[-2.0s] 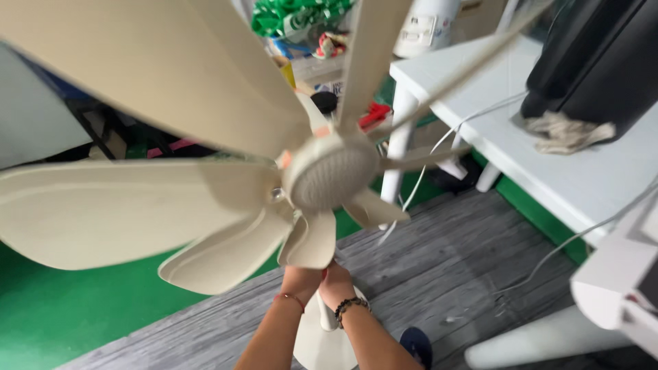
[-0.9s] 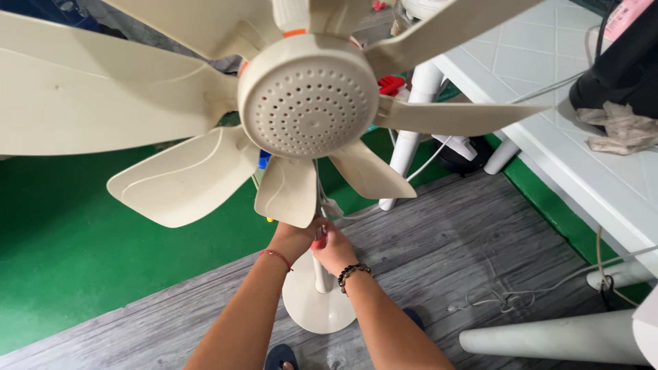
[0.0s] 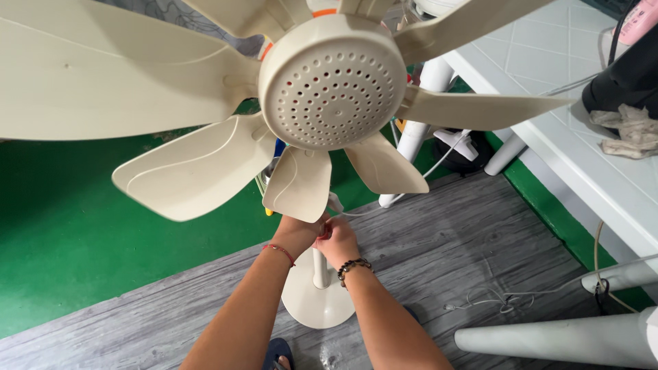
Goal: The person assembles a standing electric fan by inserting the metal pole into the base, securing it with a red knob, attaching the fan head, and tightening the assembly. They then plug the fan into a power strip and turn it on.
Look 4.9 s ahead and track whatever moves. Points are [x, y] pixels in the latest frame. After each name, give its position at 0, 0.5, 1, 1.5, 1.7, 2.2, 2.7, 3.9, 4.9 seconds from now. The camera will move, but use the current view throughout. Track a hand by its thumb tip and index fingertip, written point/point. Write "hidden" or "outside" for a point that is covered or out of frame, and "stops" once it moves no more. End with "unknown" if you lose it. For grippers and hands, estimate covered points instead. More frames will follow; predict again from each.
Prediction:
cream standing electric fan: [334, 86] [342, 88] [358, 86] [374, 79] [380, 79] [385, 78] [384, 81] [384, 82] [408, 99]

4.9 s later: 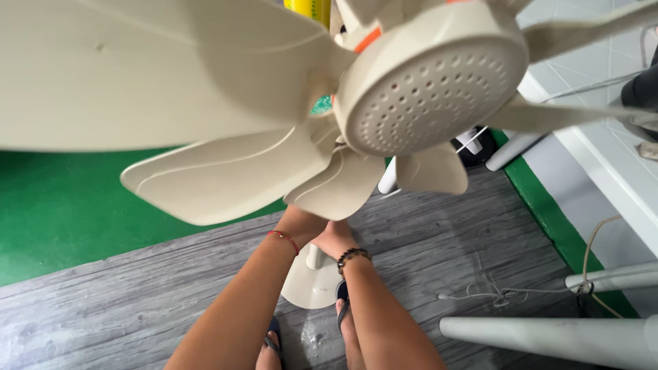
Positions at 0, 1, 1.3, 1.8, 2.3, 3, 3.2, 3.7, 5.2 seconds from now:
cream standing electric fan: [432, 84] [406, 75] [410, 72] [405, 70] [382, 68] [408, 66] [423, 67] [427, 84] [446, 67]
left hand: [328, 199]/[331, 194] [329, 210]/[327, 208] [327, 211]/[327, 208] [328, 207]/[327, 199] [328, 201]/[328, 195] [328, 217]/[326, 209] [327, 210]/[326, 210] [327, 207]/[325, 205] [335, 204]/[334, 199]
right hand: [305, 226]/[316, 215] [309, 221]/[318, 212] [312, 225]/[320, 216] [311, 218]/[322, 211] [313, 220]/[323, 212] [314, 229]/[319, 220] [313, 229]/[322, 224] [313, 230]/[318, 228] [311, 212]/[315, 209]

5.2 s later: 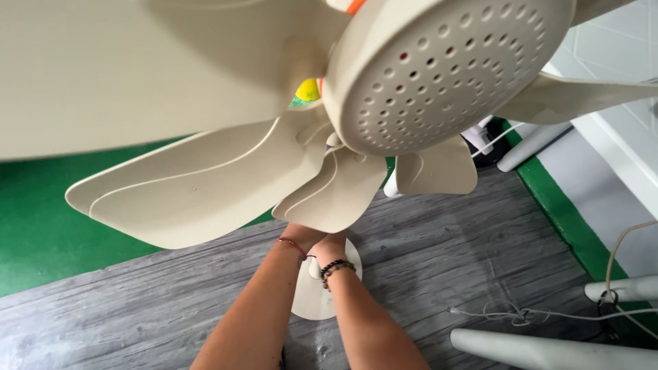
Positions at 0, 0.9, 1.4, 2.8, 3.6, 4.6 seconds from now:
cream standing electric fan: [448, 70] [406, 75] [448, 89] [359, 109] [389, 117] [381, 111]
right hand: [312, 220]/[316, 217] [312, 218]/[313, 212] [311, 239]/[314, 229] [305, 225]/[310, 217] [308, 229]/[315, 219] [316, 222]/[314, 220]

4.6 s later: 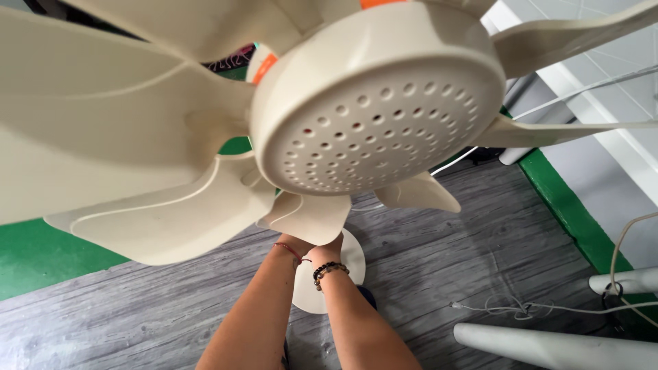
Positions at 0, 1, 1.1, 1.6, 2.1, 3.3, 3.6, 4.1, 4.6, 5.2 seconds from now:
cream standing electric fan: [378, 103] [416, 122] [389, 101] [334, 111] [390, 125] [378, 93] stops
right hand: [317, 216]/[315, 214] [309, 240]/[313, 232] [305, 235]/[307, 224] [317, 212]/[316, 213] [342, 244]/[348, 234] [377, 280]/[373, 269] [369, 273]/[359, 260] [444, 290]/[439, 276] outside outside

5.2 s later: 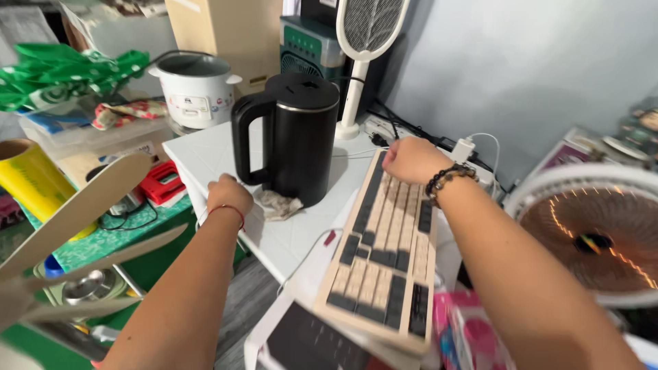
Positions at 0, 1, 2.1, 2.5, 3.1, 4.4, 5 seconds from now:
white power cord with plug: [355, 155] [254, 92] [391, 163] [393, 160] [345, 191] [195, 313] [195, 313]
left hand: [241, 193]/[233, 187] [231, 91]/[227, 92] [367, 157]/[369, 156] [364, 159]/[369, 158] [412, 178]/[418, 161] outside outside
right hand: [391, 169]/[393, 170] [389, 170]/[393, 171] [415, 171]/[415, 167] [410, 171]/[411, 168] [419, 179]/[418, 169] outside outside

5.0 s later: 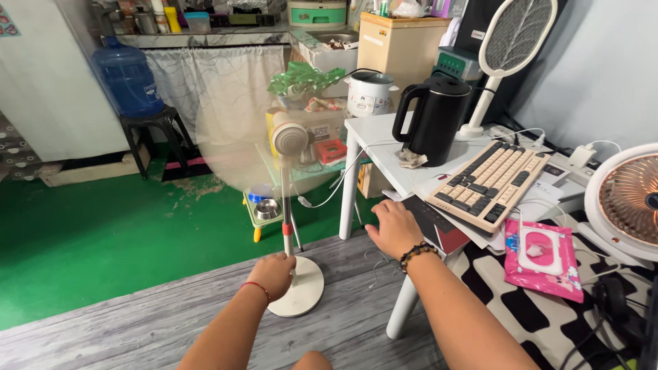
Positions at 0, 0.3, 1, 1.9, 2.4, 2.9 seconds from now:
left hand: [288, 275]/[291, 268] [281, 258]/[282, 247] [264, 239]/[254, 227] [264, 231]/[261, 230] [272, 211]/[264, 224] [237, 165]/[246, 202]
right hand: [369, 228]/[374, 212] [366, 222]/[371, 208] [353, 198]/[363, 192] [357, 201]/[367, 198] [362, 186]/[369, 212] [373, 152]/[373, 191]

